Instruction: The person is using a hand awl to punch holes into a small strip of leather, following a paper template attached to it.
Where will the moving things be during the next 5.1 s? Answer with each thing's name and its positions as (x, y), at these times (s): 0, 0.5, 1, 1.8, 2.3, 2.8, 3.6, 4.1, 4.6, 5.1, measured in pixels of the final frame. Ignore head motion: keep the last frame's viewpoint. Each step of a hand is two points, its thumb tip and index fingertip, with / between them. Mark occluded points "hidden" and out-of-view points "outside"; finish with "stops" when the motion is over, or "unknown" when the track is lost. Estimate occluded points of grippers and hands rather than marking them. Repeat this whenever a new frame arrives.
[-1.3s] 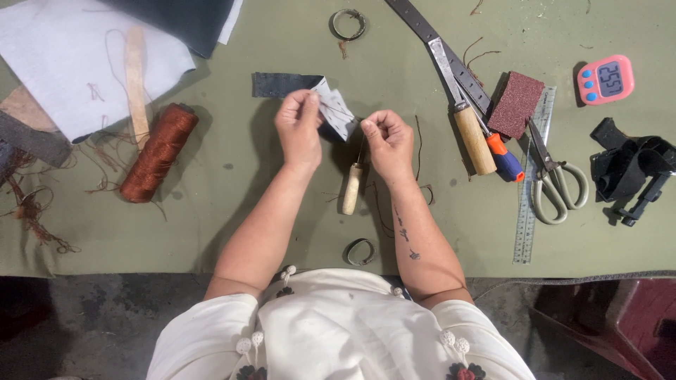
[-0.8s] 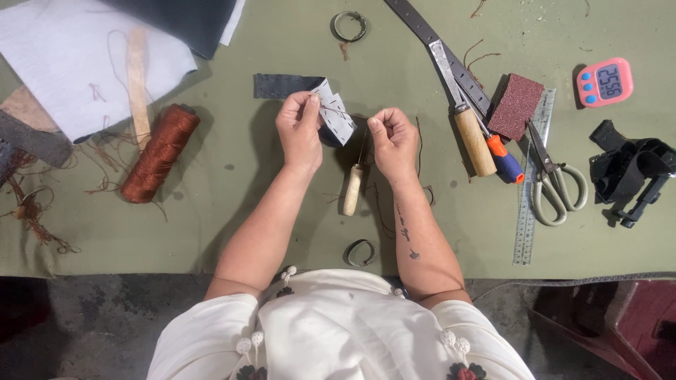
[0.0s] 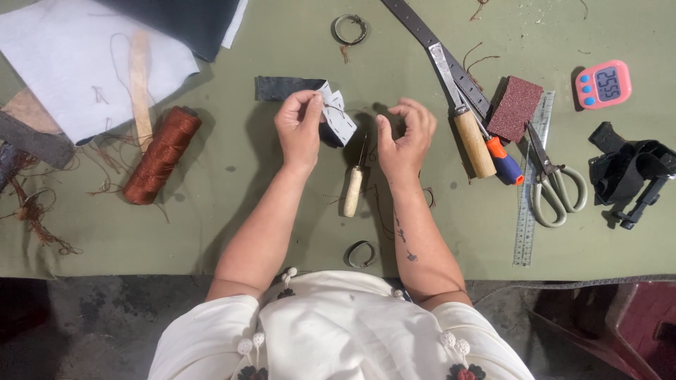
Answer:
left hand: (318, 96)/(321, 96) (340, 106)/(342, 107) (336, 107)/(337, 107) (342, 111)/(345, 111) (350, 116)/(353, 117) (336, 106)/(340, 108) (335, 108)/(337, 110) (330, 106)/(333, 108) (328, 107)/(331, 111) (334, 106)/(337, 105)
right hand: (380, 117)/(389, 116) (354, 131)/(363, 117) (353, 133)/(354, 132) (356, 136)/(352, 136) (355, 138)/(359, 141) (356, 134)/(348, 131) (384, 123)/(379, 134) (359, 123)/(353, 131) (361, 123)/(358, 136) (355, 128)/(355, 138)

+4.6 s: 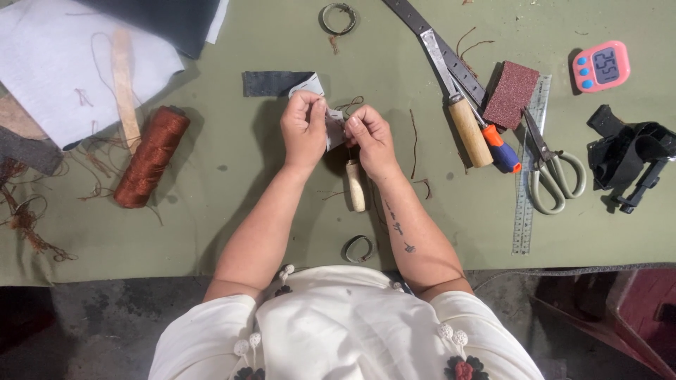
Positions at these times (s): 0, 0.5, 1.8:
right hand: (352, 114)/(350, 128) (347, 120)/(347, 131) (537, 186)/(551, 170)

